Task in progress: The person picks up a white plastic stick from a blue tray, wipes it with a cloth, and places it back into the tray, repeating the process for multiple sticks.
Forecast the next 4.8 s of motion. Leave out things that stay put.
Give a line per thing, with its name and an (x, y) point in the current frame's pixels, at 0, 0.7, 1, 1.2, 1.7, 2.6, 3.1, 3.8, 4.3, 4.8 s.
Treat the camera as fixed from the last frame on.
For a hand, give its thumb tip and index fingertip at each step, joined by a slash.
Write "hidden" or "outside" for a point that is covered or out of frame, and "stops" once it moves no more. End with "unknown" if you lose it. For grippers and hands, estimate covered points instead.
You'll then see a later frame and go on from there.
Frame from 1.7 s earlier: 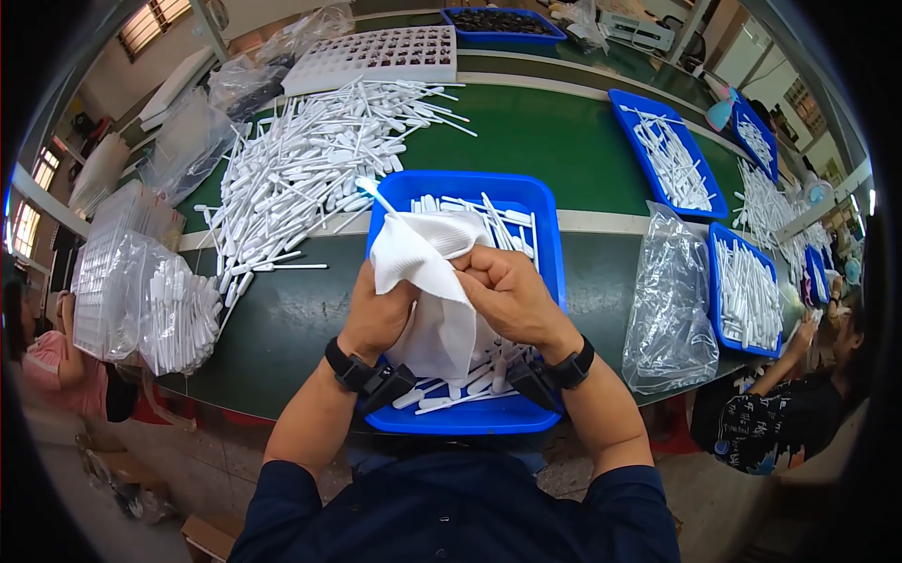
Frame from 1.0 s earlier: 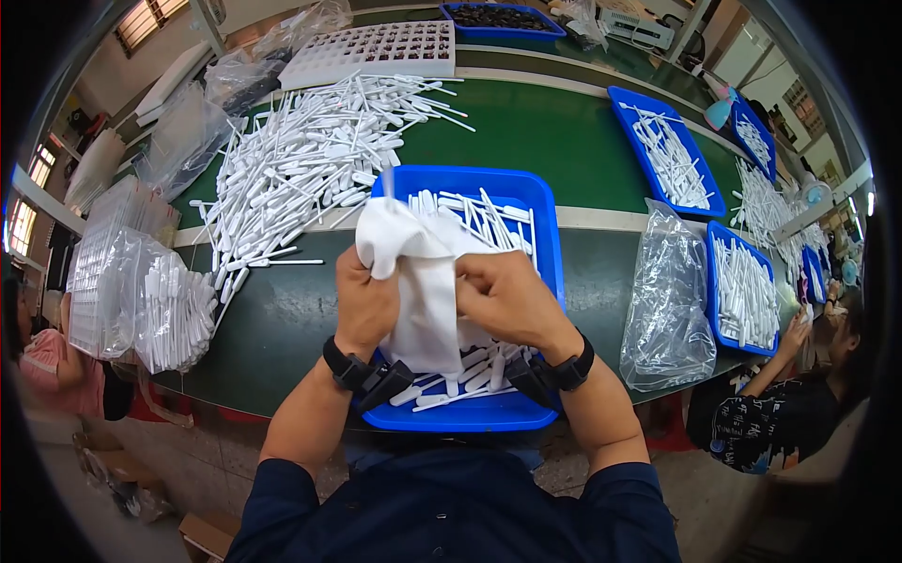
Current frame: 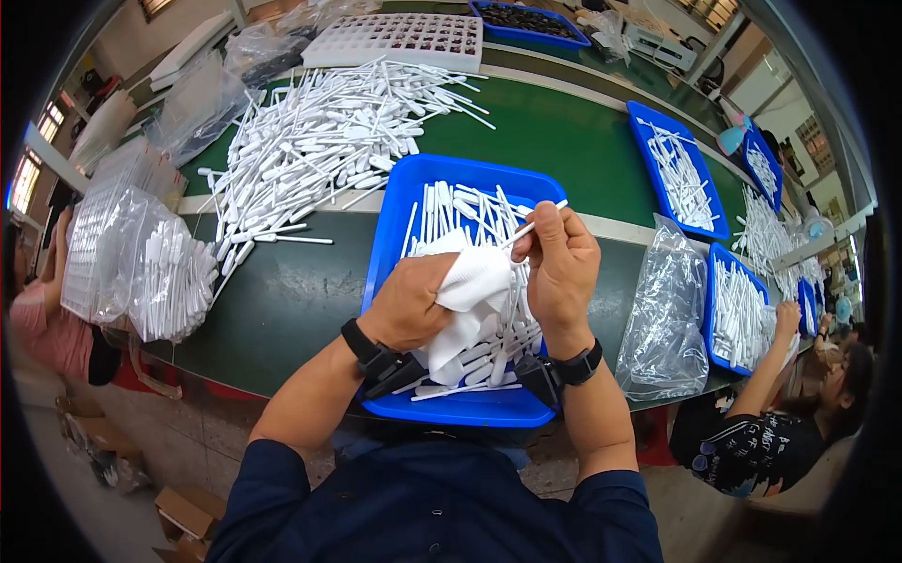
white cloth: (472, 298) (467, 311) (471, 311) (477, 325) (468, 324) (375, 211) (441, 258) (450, 277) (435, 246) (438, 252)
white plastic stick: hidden hidden hidden hidden (251, 220) (532, 187) (463, 204) (458, 219) hidden hidden
left hand: (469, 291)/(487, 271) (482, 318)/(494, 316) (482, 317)/(495, 310) (489, 302)/(503, 287) (503, 296)/(516, 260) (304, 208)/(375, 162) (454, 257)/(465, 233) (470, 288)/(476, 250) (431, 238)/(430, 213) (421, 230)/(423, 213)
right hand: (544, 208)/(528, 223) (519, 196)/(526, 212) (326, 201)/(329, 194) (260, 233)/(260, 230) (260, 217)/(262, 206) (543, 226)/(514, 224) (485, 261)/(465, 260) (481, 279)/(468, 273) (462, 309)/(448, 299) (466, 300)/(455, 296)

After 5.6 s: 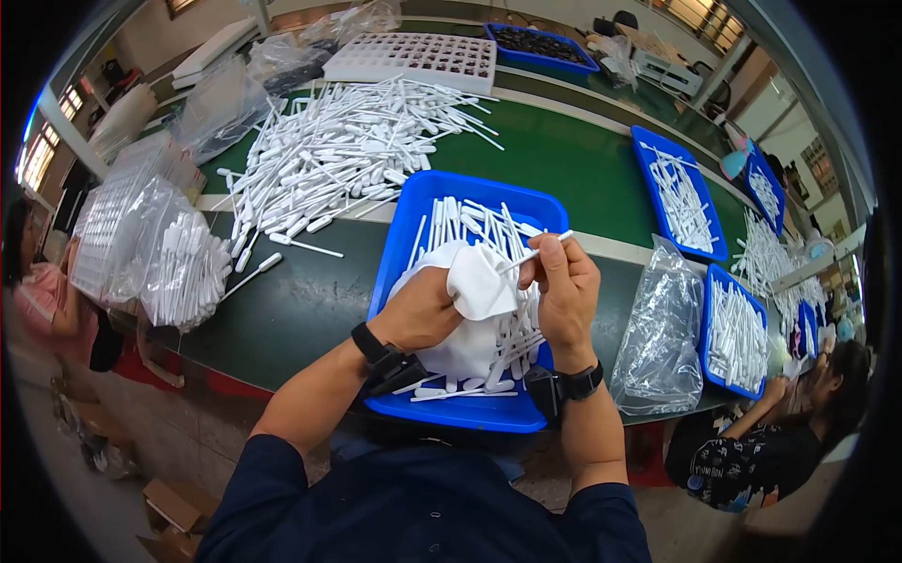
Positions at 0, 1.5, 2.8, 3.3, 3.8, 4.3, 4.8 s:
white cloth: (468, 298) (497, 352) (427, 271) (440, 273) (462, 300) (455, 302) (453, 299)
white plastic stick: (254, 274) (255, 252) hidden (436, 211) (512, 246) stops
left hand: (482, 300)/(499, 282) (513, 307)/(524, 299) (445, 235)/(442, 219) (456, 257)/(455, 233) (467, 304)/(484, 276) (457, 287)/(470, 253) (457, 286)/(469, 251)
right hand: (551, 240)/(530, 244) (300, 246)/(304, 239) (459, 292)/(461, 279) (467, 286)/(461, 257) (510, 235)/(493, 243) (513, 234)/(494, 242) unknown

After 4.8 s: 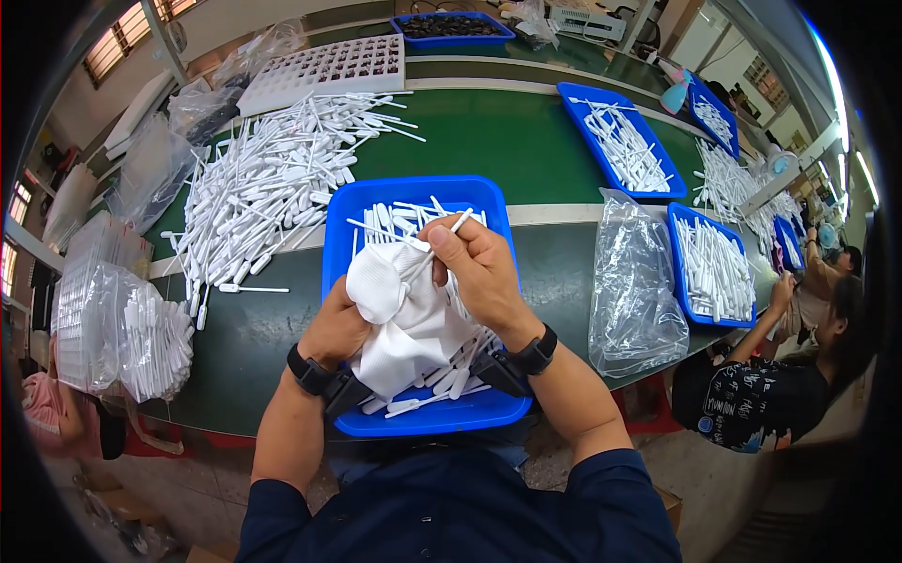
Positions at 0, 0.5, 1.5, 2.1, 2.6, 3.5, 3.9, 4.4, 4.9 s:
white cloth: (399, 310) (385, 303) (436, 354) (431, 348) (361, 280) (396, 278) (399, 285) (372, 274) (397, 296)
white plastic stick: (252, 289) (252, 289) (252, 289) (248, 279) (378, 227) (423, 188) (364, 210) stops
left hand: (399, 296)/(403, 257) (397, 286)/(400, 263) (452, 311)/(460, 296) (439, 284)/(441, 259) (324, 237)/(351, 219) (380, 288)/(398, 246) (383, 251)/(394, 223) (360, 250)/(361, 231) (400, 285)/(400, 254)

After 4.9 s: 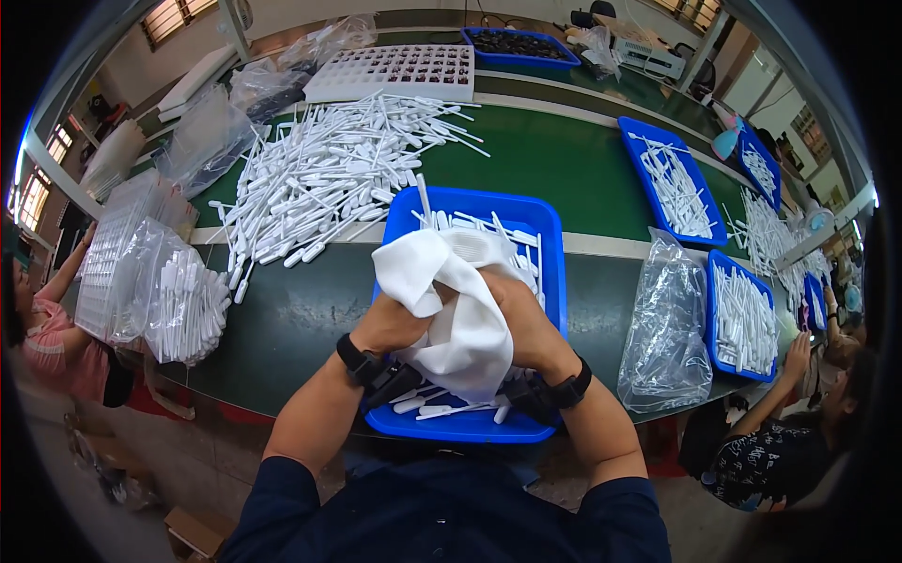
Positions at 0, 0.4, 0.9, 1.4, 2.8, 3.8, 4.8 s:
white cloth: (451, 303) (456, 332) (447, 325) (447, 327) (461, 346) (403, 279) (409, 282)
white plastic stick: (426, 214) (482, 257) (500, 250) (500, 250) hidden hidden hidden
left hand: (454, 292)/(458, 262) (464, 320)/(477, 291) (446, 313)/(461, 284) (448, 315)/(461, 284) (465, 346)/(491, 324) (426, 258)/(452, 234) (414, 273)/(421, 249)
right hand: (454, 319)/(448, 284) (484, 261)/(474, 264) (501, 253)/(490, 264) (502, 253)/(488, 263) (341, 239)/(341, 235) (470, 265)/(474, 242) (472, 261)/(467, 247)

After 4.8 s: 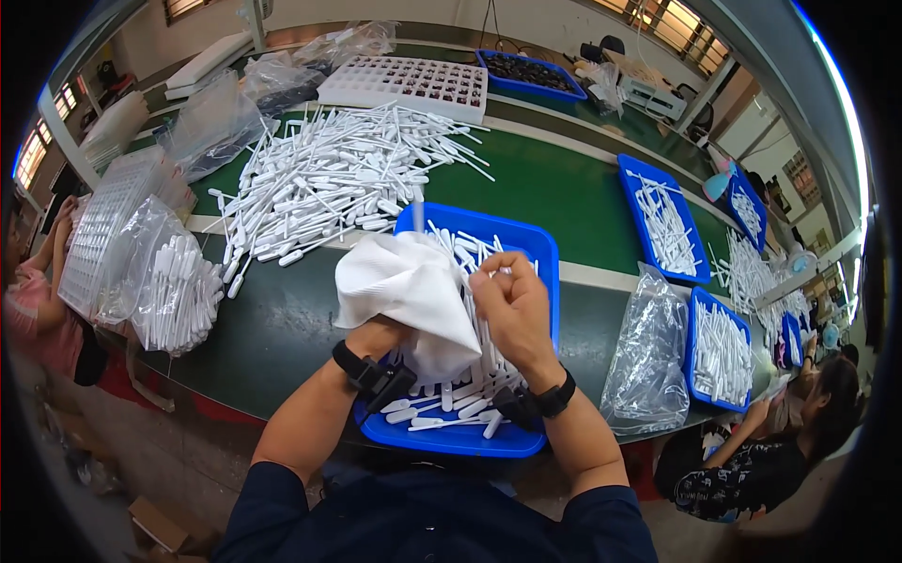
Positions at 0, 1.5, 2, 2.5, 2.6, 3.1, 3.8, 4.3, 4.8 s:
white cloth: (409, 296) (417, 318) (418, 308) (438, 320) (433, 320) (446, 314) (427, 316) (411, 283) (409, 300)
white plastic stick: (420, 228) (497, 271) (532, 281) hidden hidden hidden hidden hidden hidden
white plastic stick: hidden hidden hidden hidden hidden (401, 167) (482, 234) (408, 237) hidden
left hand: (415, 287)/(422, 265) (444, 313)/(444, 292) (419, 276)/(423, 261) (435, 282)/(457, 276) (427, 276)/(448, 267) (445, 268)/(462, 263) (449, 302)/(463, 277) (416, 266)/(431, 247) (422, 275)/(427, 256)
right hand: (477, 281)/(472, 267) (521, 255)/(506, 260) (522, 268)/(514, 273) (425, 198)/(430, 193) (381, 185)/(387, 183) (391, 170)/(398, 166) (501, 230)/(500, 208) (438, 299)/(440, 296) (439, 324)/(443, 311)

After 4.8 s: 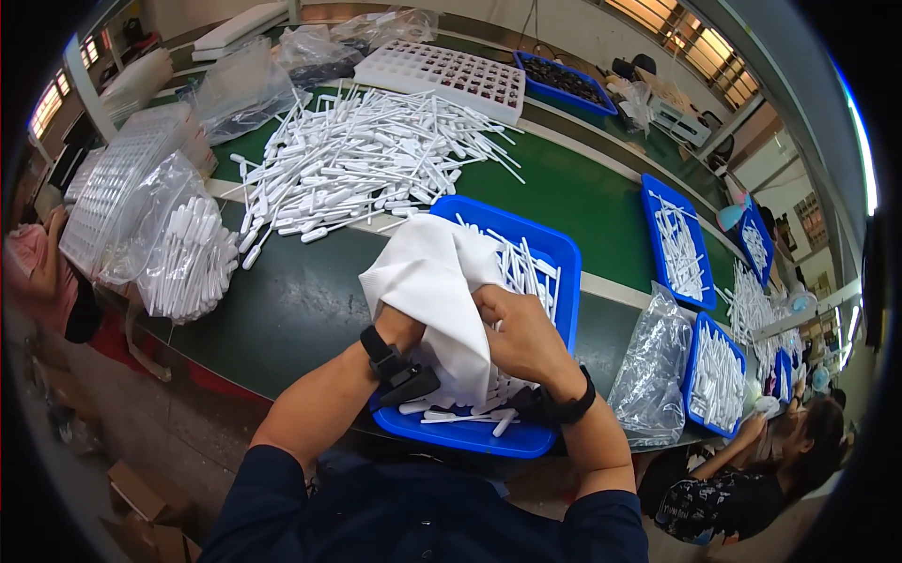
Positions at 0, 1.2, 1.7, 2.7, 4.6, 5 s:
white cloth: (434, 293) (451, 348) (456, 347) (454, 345) (448, 282) (424, 275)
left hand: (450, 268)/(456, 249) (471, 355)/(489, 323) (477, 344)/(496, 312) (482, 339)/(495, 312) (459, 259)/(483, 250) (415, 239)/(446, 230)
right hand: (464, 320)/(467, 307) (511, 296)/(500, 292) (517, 289)/(507, 289) (527, 279)/(515, 283) (479, 256)/(480, 253) (449, 308)/(441, 308)

